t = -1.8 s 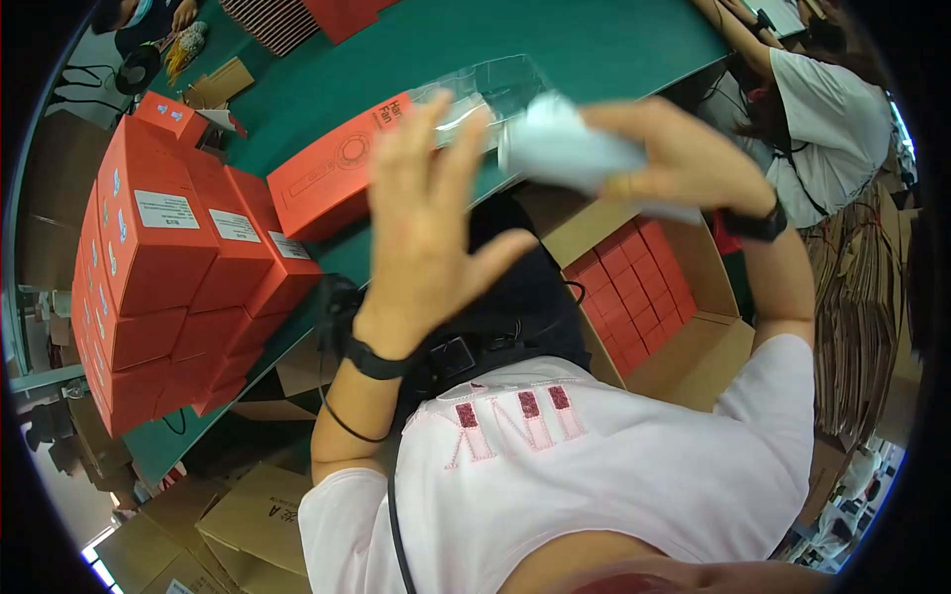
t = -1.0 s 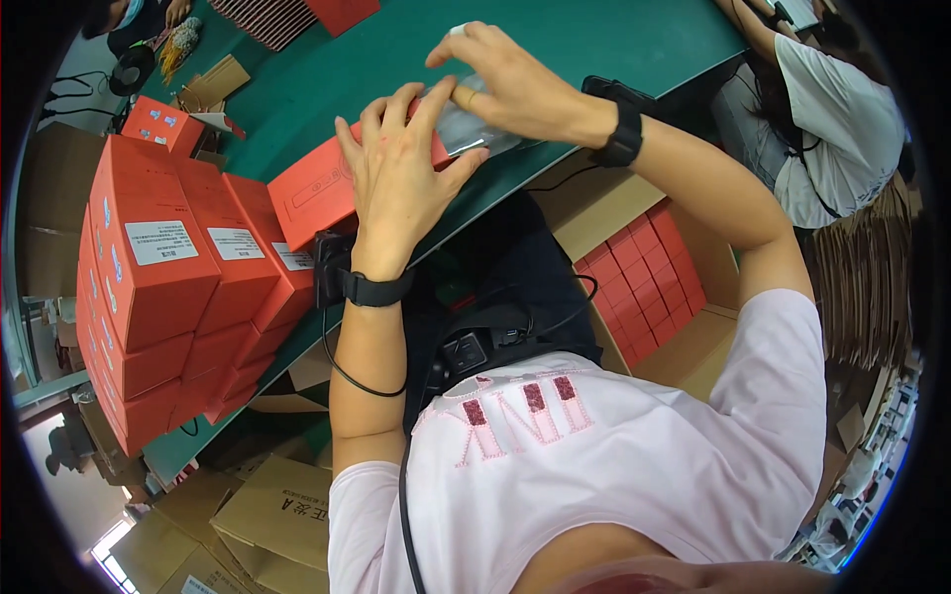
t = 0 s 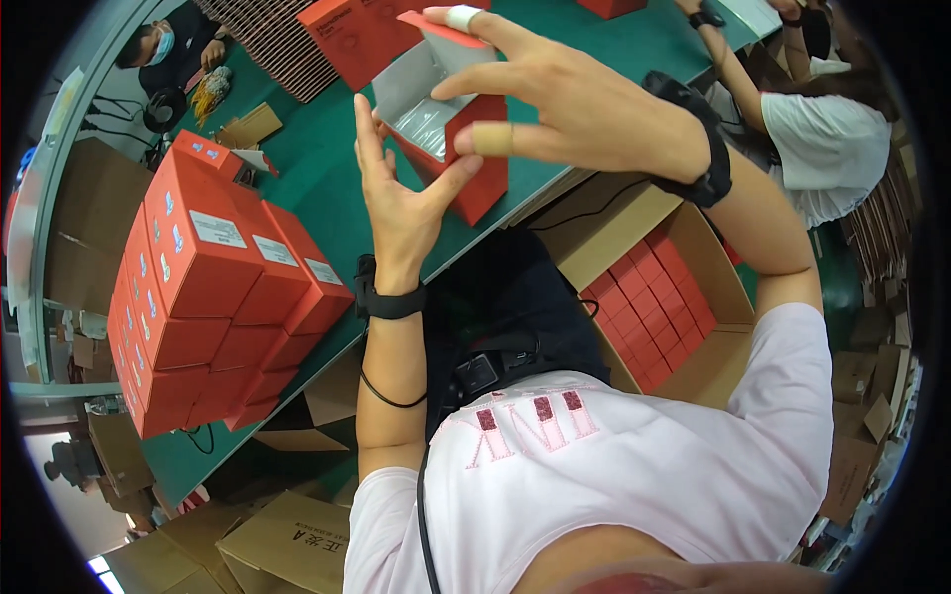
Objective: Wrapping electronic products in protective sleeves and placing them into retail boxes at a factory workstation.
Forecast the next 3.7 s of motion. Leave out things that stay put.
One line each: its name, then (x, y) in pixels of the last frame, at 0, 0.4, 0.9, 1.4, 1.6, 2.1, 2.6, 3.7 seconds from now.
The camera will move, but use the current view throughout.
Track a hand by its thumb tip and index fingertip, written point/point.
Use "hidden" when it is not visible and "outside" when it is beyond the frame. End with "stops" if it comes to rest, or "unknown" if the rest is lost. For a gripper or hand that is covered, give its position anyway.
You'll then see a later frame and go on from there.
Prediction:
orange Handheld Fan box: (453, 141) (463, 142) (454, 152) (452, 149) (411, 142) (289, 70) (301, 95) (200, 187)
clear plastic tray: (426, 128) (447, 133) hidden hidden hidden hidden hidden hidden
left hand: (475, 154)/(362, 91) (498, 142)/(433, 90) (514, 163)/(402, 108) (514, 187)/(406, 133) (472, 179)/(339, 153) (493, 259)/(483, 234) (505, 277)/(494, 250) (475, 330)/(461, 284)
right hand: (467, 122)/(454, 78) (452, 91)/outside (454, 143)/(422, 107) (450, 182)/(428, 78) (402, 130)/(398, 62) (267, 53)/(277, 32) (302, 81)/(257, 64) (65, 206)/(139, 163)

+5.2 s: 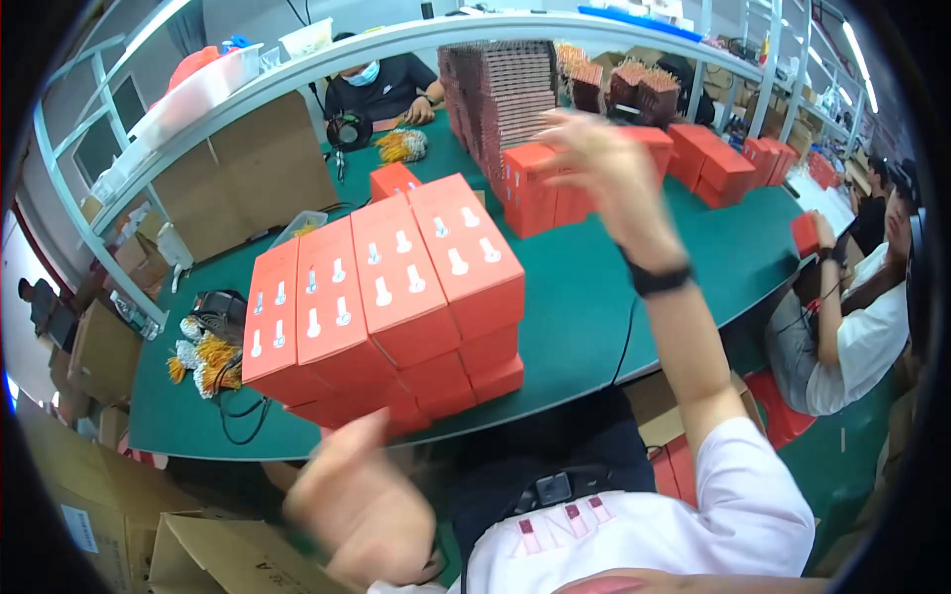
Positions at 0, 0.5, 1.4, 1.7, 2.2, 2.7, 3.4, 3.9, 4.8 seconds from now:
orange Handheld Fan box: (467, 252) (506, 242) (710, 298) (674, 281) (672, 316) (665, 340) (648, 364) (659, 349) (637, 338)
left hand: (376, 574)/(347, 473) (481, 368)/(487, 318) (672, 364)/(617, 282) (708, 321)/(631, 244) (672, 359)/(681, 299) (664, 378)/(691, 305) (649, 399)/(686, 354) (631, 389)/(663, 321) (626, 375)/(654, 307)
right hand: (609, 143)/(593, 120) (525, 177)/(520, 182) (743, 281)/(736, 271) (696, 307)/(671, 301) (669, 339)/(697, 282) (688, 355)/(683, 323) (665, 385)/(650, 370) (685, 366)/(677, 349) (645, 348)/(645, 338)

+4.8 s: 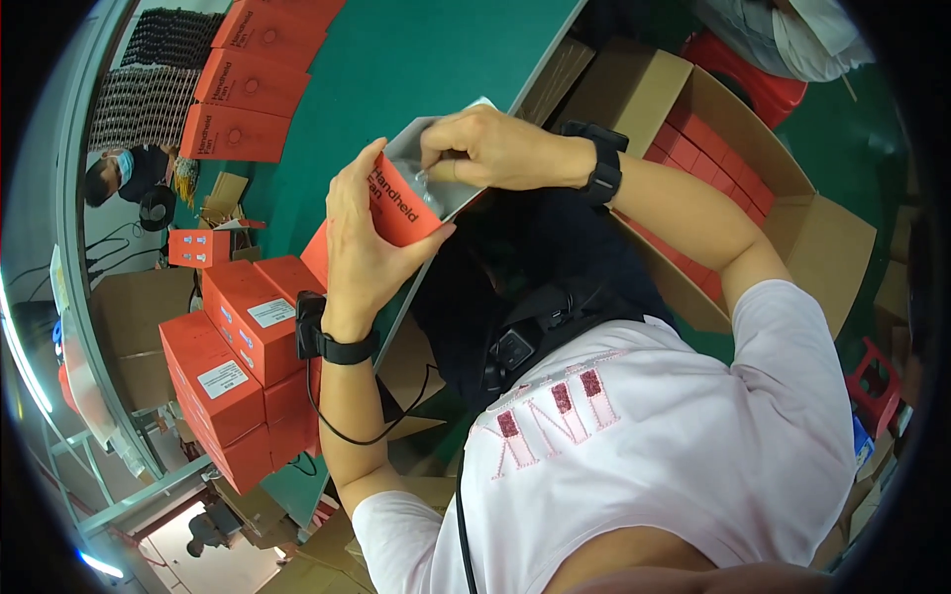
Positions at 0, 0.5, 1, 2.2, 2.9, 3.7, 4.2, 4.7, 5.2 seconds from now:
orange Handheld Fan box: (379, 215) (320, 228) (321, 271) stops
clear plastic tray: (434, 181) (432, 105) hidden (388, 129) stops
gray handheld fan: hidden (438, 98) (368, 92) (385, 222) (418, 227) (407, 237) (414, 212) (411, 196) (415, 172)
white protective sleeve: hidden (434, 102) (356, 87) (327, 226) (338, 203) (330, 208) (329, 219) (360, 200) (385, 177)
left hand: (439, 228)/(380, 141) (435, 163)/(358, 100) (443, 103)/(325, 57) (237, 242)/(275, 181) (274, 210)/(298, 168) (252, 228)/(264, 185) (318, 191)/(313, 170) (330, 202)/(349, 148) (392, 168)/(372, 137)
right hand: (435, 174)/(429, 159) (457, 30)/(455, 20) (347, 78)/(345, 62) (415, 268)/(398, 221) (448, 252)/(421, 233) (451, 275)/(419, 240) (467, 248)/(448, 117) (481, 223)/(468, 93) (493, 202)/(488, 105)

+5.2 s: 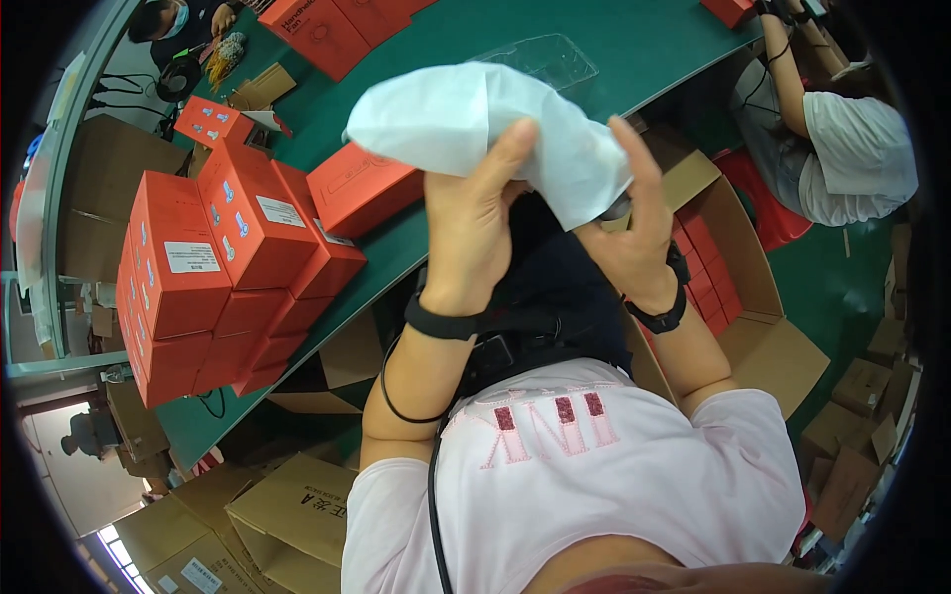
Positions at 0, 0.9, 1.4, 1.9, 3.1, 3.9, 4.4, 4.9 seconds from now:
orange Handheld Fan box: (366, 186) (366, 186) (366, 186) (366, 186) (378, 166) (395, 168) (380, 172) (383, 162)
clear plastic tray: (535, 67) (535, 67) (535, 67) (535, 67) (502, 85) (508, 91) (525, 105) (535, 91)
gray handheld fan: (520, 141) (479, 114) (489, 142) (621, 309) (509, 98) (497, 99) (510, 107) (517, 95)
white protective sleeve: (490, 131) (462, 112) (477, 132) (635, 317) (506, 100) (494, 101) (506, 109) (514, 97)
left hand: (522, 123)/(497, 92) (444, 100)/(469, 79) (498, 157)/(537, 128) (593, 319)/(605, 306) (507, 146)/(478, 88) (447, 183)/(401, 107) (512, 170)/(461, 76) (508, 142)/(479, 72)
right hand: (558, 201)/(610, 121) (680, 198)/(734, 140) (576, 224)/(561, 223) (609, 253)/(557, 263) (507, 77)/(501, 60) (525, 68)/(548, 88) (525, 73)/(526, 95) (547, 81)/(531, 95)

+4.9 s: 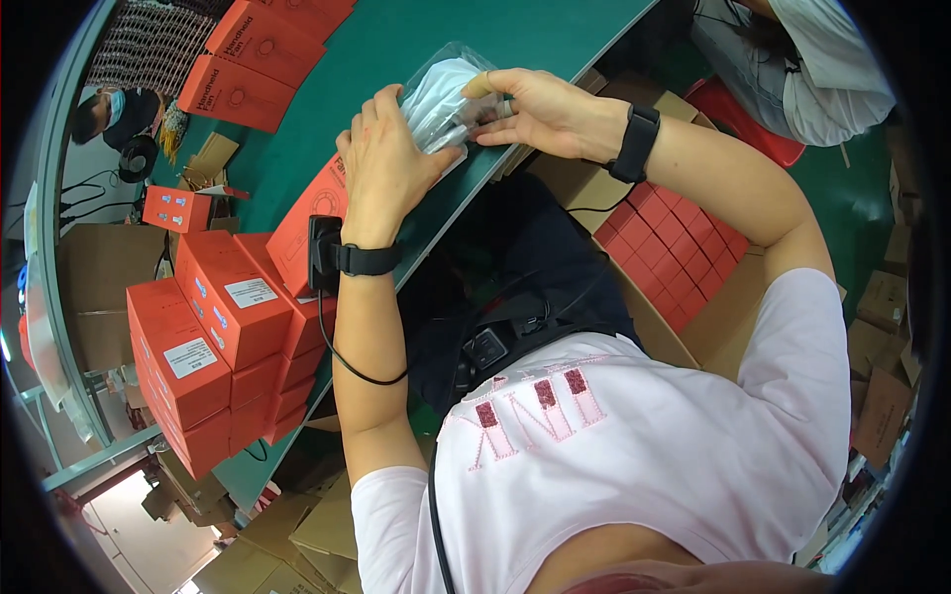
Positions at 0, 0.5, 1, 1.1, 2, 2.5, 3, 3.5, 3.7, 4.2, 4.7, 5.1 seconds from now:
orange Handheld Fan box: (327, 215) (353, 189) (277, 207) (259, 220) (304, 218) (285, 235) (341, 175) (356, 162) (411, 6) outside outside (222, 46)
clear plastic tray: (450, 101) (418, 71) (247, 62) (190, 94) (298, 157) hidden hidden hidden hidden hidden hidden hidden
gray handheld fan: (443, 101) (413, 77) (238, 62) (179, 98) hidden hidden hidden hidden hidden hidden hidden hidden
white protective sleeve: (440, 104) (411, 80) (238, 65) (180, 101) hidden hidden hidden hidden hidden hidden hidden hidden
left hand: (449, 151)/(397, 89) (427, 135)/(367, 73) (307, 88)/(222, 65) (275, 99)/(201, 82) (362, 167)/(288, 119) (317, 201)/(258, 173) (442, 180)/(307, 148) (457, 191)/(327, 160) (460, 251)/(383, 207) (453, 273)/(425, 245) (458, 279)/(433, 246) (372, 364)/(309, 320)
right hand: (467, 80)/(458, 97) (484, 103)/(444, 80) (328, 64)/(270, 2) (266, 60)/(190, 11) (340, 132)/(249, 38) (328, 220)/(290, 170) (347, 159)/(298, 149) (377, 180)/(309, 81) (408, 9)/outside outside outside (149, 252)/(149, 200)

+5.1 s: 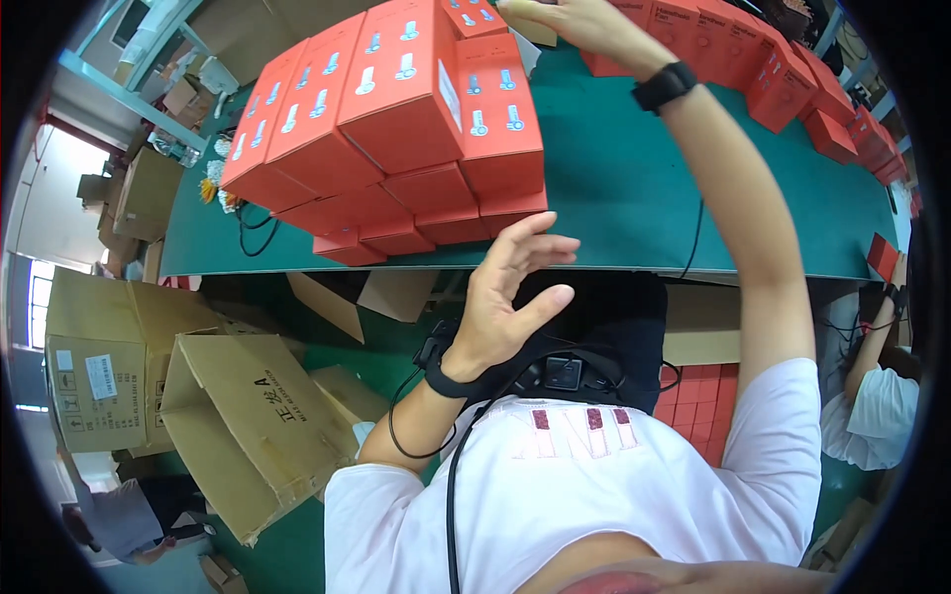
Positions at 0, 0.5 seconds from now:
orange Handheld Fan box: (401, 89) (429, 53)
left hand: (561, 296)/(542, 213) (405, 202)/(402, 140)
right hand: (492, 8)/outside outside

